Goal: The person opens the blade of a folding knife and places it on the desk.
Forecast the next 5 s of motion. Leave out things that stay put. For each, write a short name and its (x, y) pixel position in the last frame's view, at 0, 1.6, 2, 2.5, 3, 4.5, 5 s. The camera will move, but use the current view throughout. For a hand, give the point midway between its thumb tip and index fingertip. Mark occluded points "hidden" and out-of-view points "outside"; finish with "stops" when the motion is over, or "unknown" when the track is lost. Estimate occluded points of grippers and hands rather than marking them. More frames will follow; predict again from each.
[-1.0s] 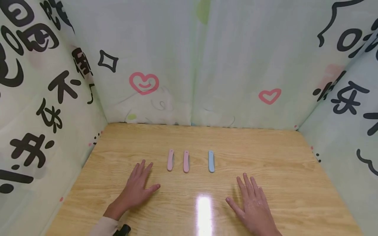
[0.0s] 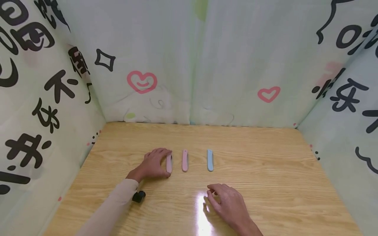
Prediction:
pink folding knife: (169, 163) (192, 193) (191, 197) (193, 186) (193, 183) (196, 194) (198, 190)
left hand: (176, 161) (197, 180) (199, 177) (198, 169) (196, 167) (192, 193) (192, 193)
right hand: (212, 189) (199, 186) (200, 187) (202, 177) (205, 174) (210, 172) (218, 166)

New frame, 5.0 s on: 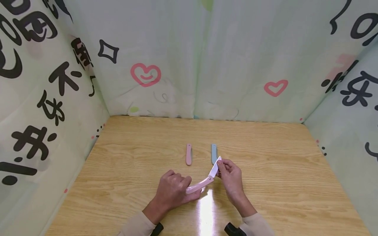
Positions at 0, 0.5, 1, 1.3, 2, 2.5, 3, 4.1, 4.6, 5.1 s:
pink folding knife: (202, 184) (203, 181) (203, 178) (201, 172) (180, 150) (173, 148) stops
left hand: (196, 187) (198, 189) (200, 185) (198, 178) (186, 157) (180, 153) (178, 153) (185, 147) (197, 155) (198, 159)
right hand: (222, 160) (223, 161) (223, 162) (222, 160) (220, 165) (217, 167) (220, 167) (221, 170) (218, 172) (213, 173)

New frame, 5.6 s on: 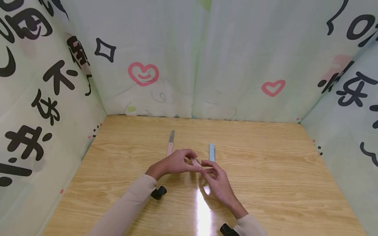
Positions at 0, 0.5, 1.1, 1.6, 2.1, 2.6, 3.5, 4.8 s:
pink folding knife: (197, 164) (198, 173) (198, 177) (199, 178) (200, 187) (204, 184) (205, 174) (188, 149)
left hand: (204, 162) (206, 163) (205, 162) (204, 165) (194, 186) (198, 184) (201, 180) (195, 152)
right hand: (206, 165) (206, 167) (206, 170) (209, 170) (216, 170) (219, 166) (223, 160) (218, 169)

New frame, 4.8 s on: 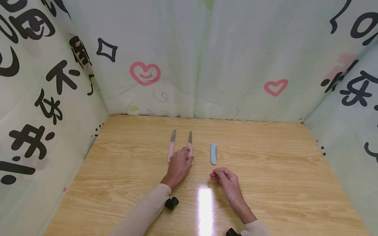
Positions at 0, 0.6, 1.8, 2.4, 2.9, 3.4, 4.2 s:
blue folding knife: (214, 154) (214, 154) (214, 154) (214, 154) (214, 154) (213, 156) (207, 169)
left hand: (197, 152) (194, 155) (196, 154) (206, 164) (206, 169) (205, 167) (211, 168)
right hand: (219, 169) (220, 169) (219, 171) (219, 160) (214, 152) (216, 154) (210, 163)

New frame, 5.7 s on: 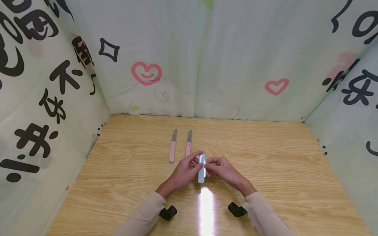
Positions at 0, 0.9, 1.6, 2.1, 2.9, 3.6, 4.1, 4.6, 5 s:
blue folding knife: (202, 168) (202, 168) (203, 172) (205, 176) (208, 177) (210, 171) (211, 170) (195, 160) (194, 159)
left hand: (208, 157) (205, 156) (207, 160) (204, 171) (206, 180) (208, 179) (209, 179) (209, 176) (198, 169)
right hand: (209, 165) (210, 164) (210, 165) (213, 163) (220, 155) (223, 151) (226, 151) (218, 155) (206, 162)

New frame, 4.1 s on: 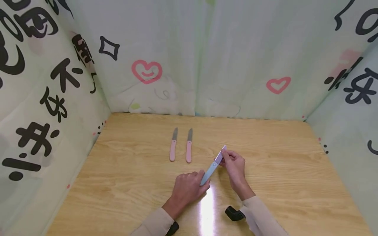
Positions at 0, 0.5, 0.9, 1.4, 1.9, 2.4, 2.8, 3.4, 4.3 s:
blue folding knife: (211, 168) (195, 158) (194, 158) (195, 158) (203, 156) (209, 155) (210, 155) (211, 154) hidden
left hand: (209, 178) (209, 175) (199, 168) (187, 157) (189, 160) (193, 162) (184, 157) (181, 157) unknown
right hand: (226, 150) (219, 154) (206, 161) (198, 166) (207, 163) (216, 163) (217, 163) (220, 159) unknown

